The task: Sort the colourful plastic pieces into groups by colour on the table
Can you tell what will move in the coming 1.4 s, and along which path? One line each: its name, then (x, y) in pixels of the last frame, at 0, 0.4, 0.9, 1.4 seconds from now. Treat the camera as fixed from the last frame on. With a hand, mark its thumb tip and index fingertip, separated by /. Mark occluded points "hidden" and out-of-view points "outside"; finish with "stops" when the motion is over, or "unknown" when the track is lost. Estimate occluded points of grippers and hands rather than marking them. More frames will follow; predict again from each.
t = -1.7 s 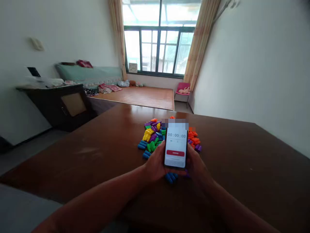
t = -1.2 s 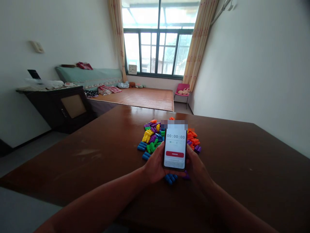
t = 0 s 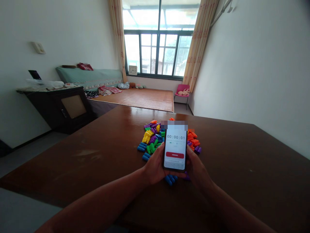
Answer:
smartphone: (175, 147) (175, 147) (177, 146) (171, 154)
left hand: (164, 143)/(181, 144) (164, 143)/(181, 145) (166, 142)/(182, 144) (158, 151)/(178, 152)
right hand: (188, 147)/(177, 142) (188, 147)/(176, 143) (190, 147)/(176, 141) (190, 156)/(173, 147)

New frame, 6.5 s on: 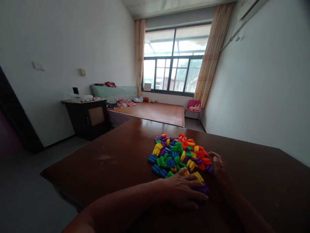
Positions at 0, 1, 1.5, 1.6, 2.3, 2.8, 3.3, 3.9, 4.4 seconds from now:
orange plastic piece: hidden hidden (201, 151) (201, 151) (217, 149) hidden hidden hidden (214, 147)
orange plastic piece: hidden hidden hidden hidden hidden hidden (211, 149) (217, 146) (223, 148)
left hand: (200, 211)/(209, 199) (184, 169)/(189, 166) (179, 155)/(182, 154) (175, 147)/(177, 146) (150, 134)/(151, 135) (159, 137)/(160, 137) (159, 139)/(160, 140) stops
right hand: (215, 158)/(210, 153) (205, 148)/(203, 144) (199, 154)/(199, 148) (199, 154)/(199, 149) (216, 151)/(217, 146) (208, 145)/(205, 139) (211, 150)/(209, 146) (216, 152)/(215, 146) (221, 151)/(221, 146)

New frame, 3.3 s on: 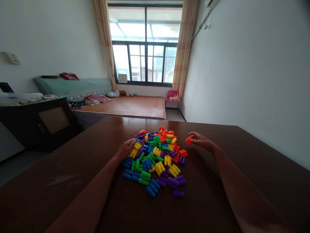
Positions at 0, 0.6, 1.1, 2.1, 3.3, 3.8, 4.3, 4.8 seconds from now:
orange plastic piece: (189, 140) (195, 136) (199, 137) stops
orange plastic piece: (184, 153) (184, 153) (184, 153) (186, 146) (205, 132) (203, 138) stops
right hand: (190, 140)/(188, 137) (194, 141)/(193, 136) (198, 139)/(198, 134) (187, 149)/(185, 145) (207, 134)/(205, 129) (205, 139)/(202, 134) (181, 136)/(177, 133) (179, 142)/(174, 138)

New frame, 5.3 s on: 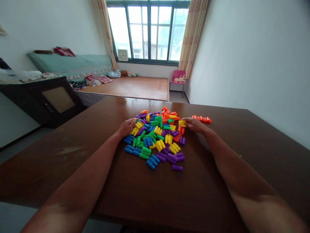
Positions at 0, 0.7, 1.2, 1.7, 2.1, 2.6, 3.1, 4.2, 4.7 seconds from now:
orange plastic piece: hidden (186, 127) (188, 133) (201, 119) (217, 120) (213, 120) stops
orange plastic piece: hidden hidden hidden hidden hidden hidden hidden (198, 126) (224, 119)
right hand: (185, 124)/(180, 122) (186, 129)/(185, 126) (192, 133)/(192, 127) (202, 120)/(202, 116) (217, 122)/(214, 118) (214, 124)/(210, 117) (185, 117)/(183, 113) (197, 129)/(195, 125) (219, 121)/(223, 118)

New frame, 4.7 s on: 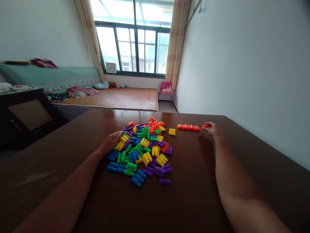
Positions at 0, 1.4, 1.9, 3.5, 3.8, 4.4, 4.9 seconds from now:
orange plastic piece: (206, 126) hidden (197, 129) stops

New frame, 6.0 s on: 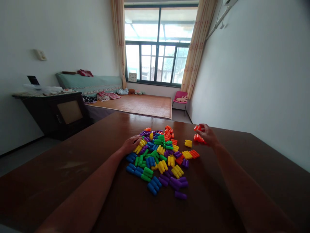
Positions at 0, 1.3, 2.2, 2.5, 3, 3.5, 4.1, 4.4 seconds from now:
orange plastic piece: (194, 154) (194, 154) (194, 154) (194, 154) (188, 151) (188, 151) hidden hidden
right hand: (196, 130)/(198, 126) (204, 138)/(204, 132) (181, 148)/(178, 144) (191, 152)/(190, 148) (192, 157)/(188, 151) (194, 155)/(189, 148) (181, 151)/(179, 150) (174, 158)/(172, 155)

